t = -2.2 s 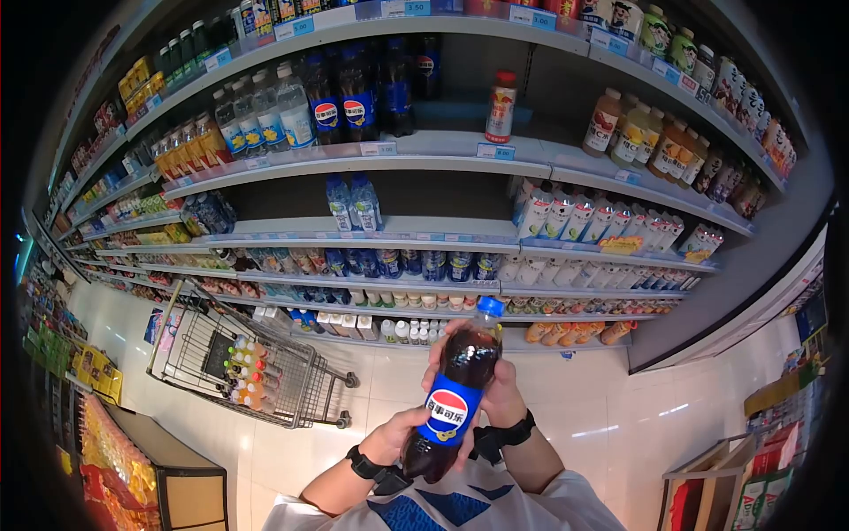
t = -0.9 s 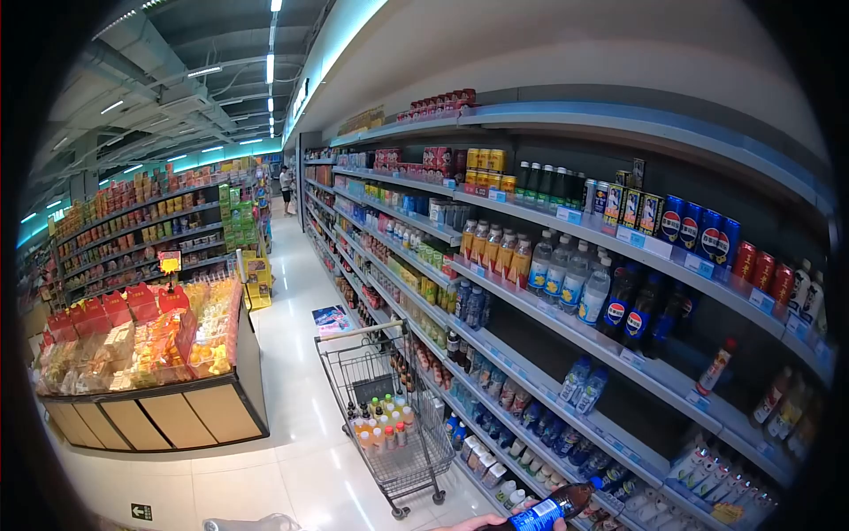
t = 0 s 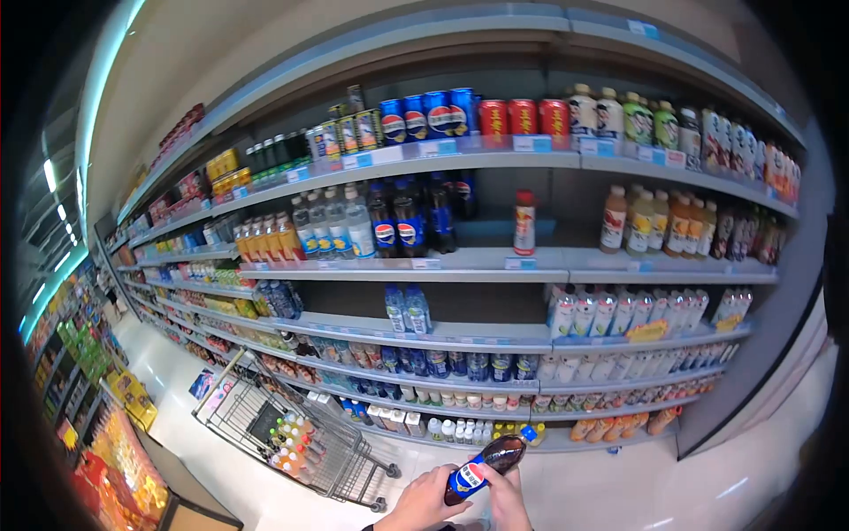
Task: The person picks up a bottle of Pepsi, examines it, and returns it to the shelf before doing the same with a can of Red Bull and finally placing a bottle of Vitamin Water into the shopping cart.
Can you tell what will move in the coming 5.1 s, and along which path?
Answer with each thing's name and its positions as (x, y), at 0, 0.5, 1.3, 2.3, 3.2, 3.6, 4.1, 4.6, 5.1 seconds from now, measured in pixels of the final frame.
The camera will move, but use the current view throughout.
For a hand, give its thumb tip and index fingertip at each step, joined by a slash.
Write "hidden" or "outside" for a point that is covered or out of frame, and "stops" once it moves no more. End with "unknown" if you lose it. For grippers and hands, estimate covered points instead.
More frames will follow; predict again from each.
Pepsi bottle with blue cap: (483, 469) (477, 473) (473, 262) (438, 219) stops
left hand: (478, 501)/(460, 468) (445, 495)/(460, 490) (403, 414)/(401, 411) (403, 372)/(399, 373) (394, 402)/(389, 396) (421, 430)/(409, 423) (438, 502)/(429, 488) (433, 497)/(422, 481) (342, 502)/(330, 492)
right hand: (481, 467)/(485, 454) (495, 476)/(484, 448) (450, 268)/(472, 243) (420, 223)/(434, 208) (435, 262)/(445, 236) (432, 349)/(437, 326) (455, 433)/(461, 414) (435, 456)/(437, 435) (321, 456)/(316, 436)

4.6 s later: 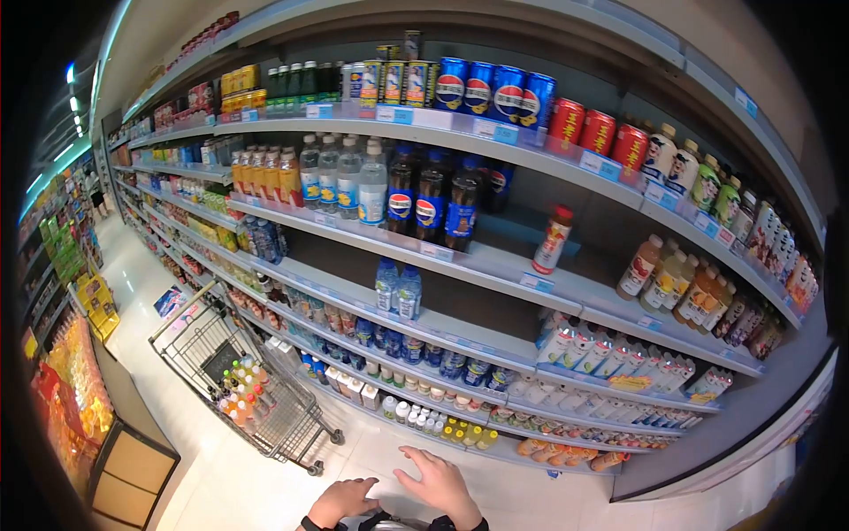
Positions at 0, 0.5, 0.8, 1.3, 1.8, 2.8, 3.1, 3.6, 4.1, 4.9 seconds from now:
Red Bull bottle with red cap: (249, 412) (249, 412) (249, 412) (249, 412) (261, 391) (250, 373) (248, 407) (253, 420) (350, 431) (467, 442)
left hand: (384, 503)/(374, 482) (287, 486)/(277, 470) (231, 464)/(222, 452) (226, 449)/(220, 450) (256, 472)/(259, 482) (225, 461)/(224, 460) (231, 437)/(221, 419) (261, 442)/(257, 420) (342, 449)/(356, 442) (460, 484)/(488, 475)
right hand: (399, 472)/(405, 449) (275, 441)/(272, 417) (233, 419)/(231, 401) (236, 387)/(237, 377) (254, 381)/(253, 372) (236, 368)/(242, 360) (229, 404)/(236, 393) (226, 410)/(233, 388) (346, 440)/(347, 411) (506, 440)/(463, 424)

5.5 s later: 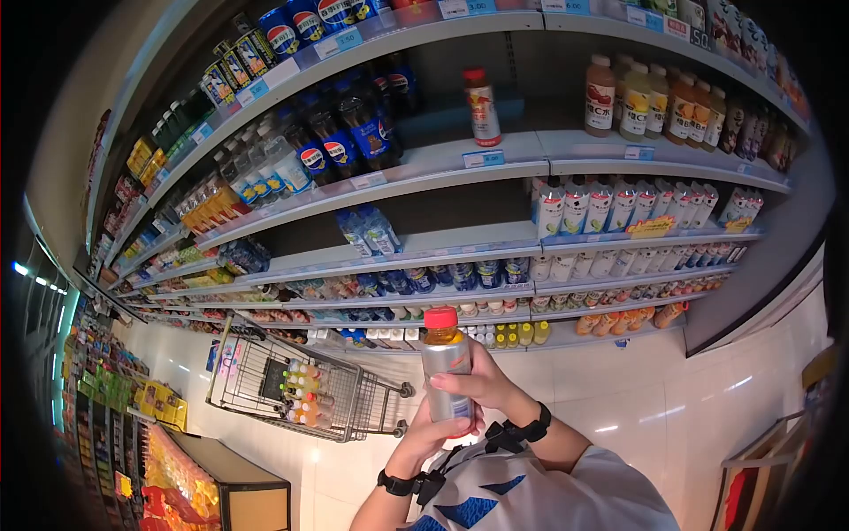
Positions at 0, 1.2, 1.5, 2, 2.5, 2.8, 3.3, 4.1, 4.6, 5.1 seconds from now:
Red Bull bottle with red cap: (447, 373) (459, 369) (484, 395) (501, 365) (503, 299) (486, 234) (480, 152) (503, 135) (480, 116) (477, 117)
left hand: (466, 424)/(477, 398) (479, 402)/(455, 377) (475, 432)/(501, 406) (483, 373)/(509, 373) (490, 306)/(508, 311) (495, 268)/(472, 227) (444, 178)/(434, 159) (450, 169)/(440, 169) (450, 168)/(442, 164) (449, 165)/(442, 155)
right hand: (442, 386)/(423, 355) (445, 351)/(451, 339) (488, 346)/(481, 343) (515, 299)/(509, 311) (515, 235)/(511, 245) (468, 243)/(468, 205) (458, 166)/(476, 126) (475, 142)/(513, 117) (460, 126)/(484, 94) (477, 127)/(489, 102)

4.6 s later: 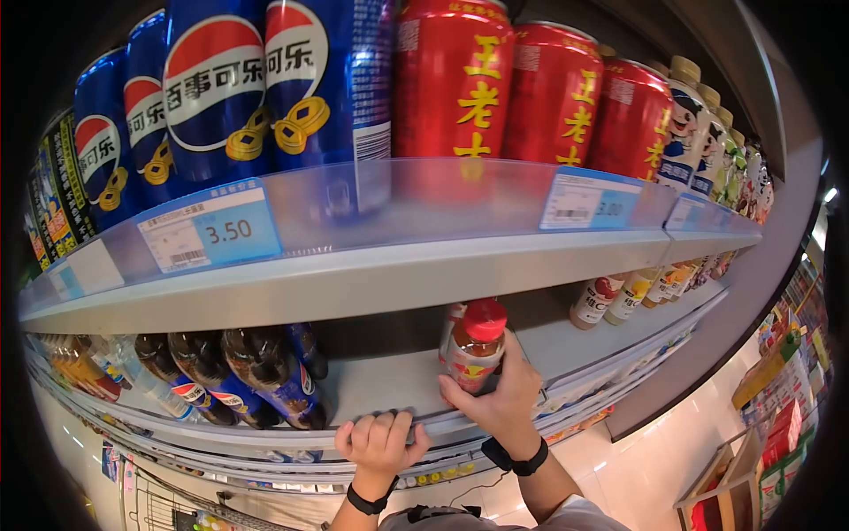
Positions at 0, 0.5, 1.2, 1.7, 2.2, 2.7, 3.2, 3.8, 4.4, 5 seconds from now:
right hand: (445, 376)/(492, 325) (482, 393)/(508, 353) unknown

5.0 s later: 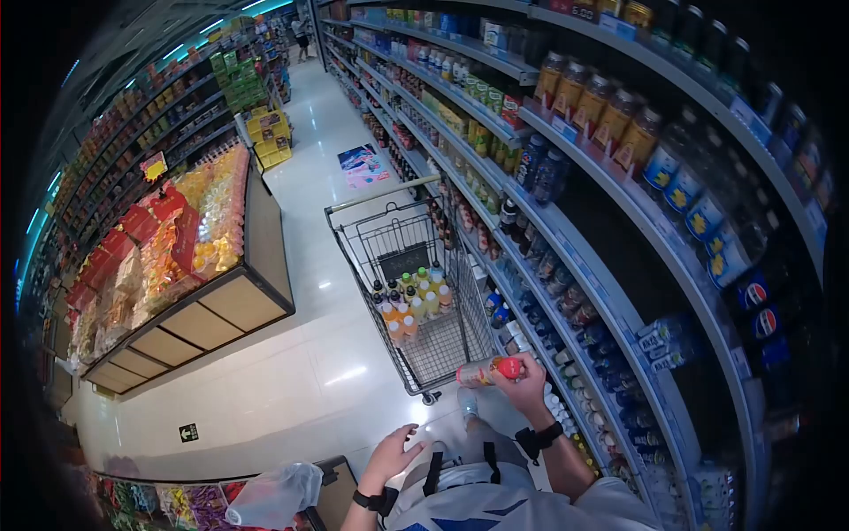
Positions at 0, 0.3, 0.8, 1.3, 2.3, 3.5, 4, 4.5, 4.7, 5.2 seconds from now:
Red Bull bottle with red cap: (488, 372) (543, 458) outside outside outside outside outside outside outside hidden
left hand: (425, 445)/(416, 427) (506, 483)/(510, 448) outside outside outside outside outside outside outside outside
right hand: (494, 372)/(507, 365) (600, 440)/(597, 435) outside/(678, 509) outside outside/(695, 530) outside outside outside outside unknown

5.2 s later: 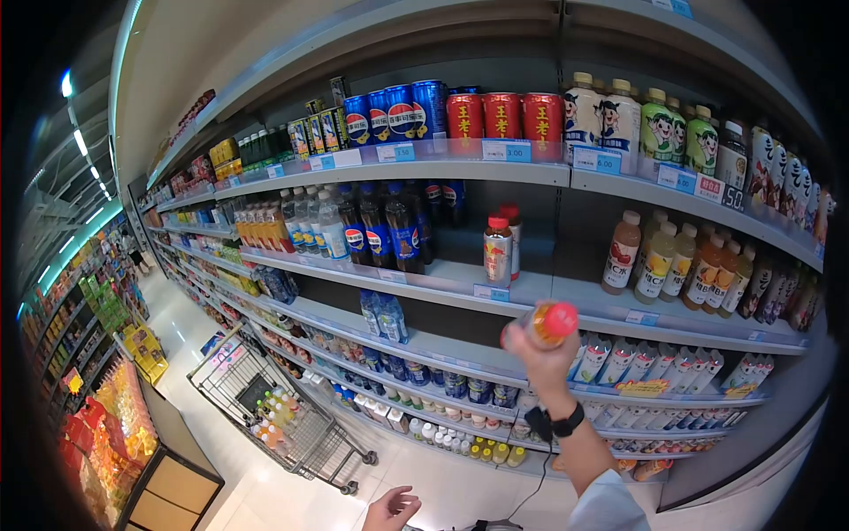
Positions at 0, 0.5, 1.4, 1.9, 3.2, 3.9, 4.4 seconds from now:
Red Bull bottle with red cap: (540, 328) (545, 245) (528, 251) (528, 251) hidden hidden hidden
metal shopping cart: (275, 412) (275, 412) (275, 412) (275, 412) (281, 420) (283, 426) (288, 434)
left hand: (418, 504)/(413, 487) (405, 517)/(400, 502) (369, 510)/(360, 497) (301, 504)/(292, 499) (270, 449)/(276, 458) (270, 460)/(273, 467) (277, 471)/(278, 478)
right hand: (510, 333)/(538, 314) (531, 234)/(558, 224) (435, 421)/(437, 414) (396, 481)/(403, 477) (335, 411)/(338, 410) (326, 414)/(333, 421) (336, 424)/(342, 429)

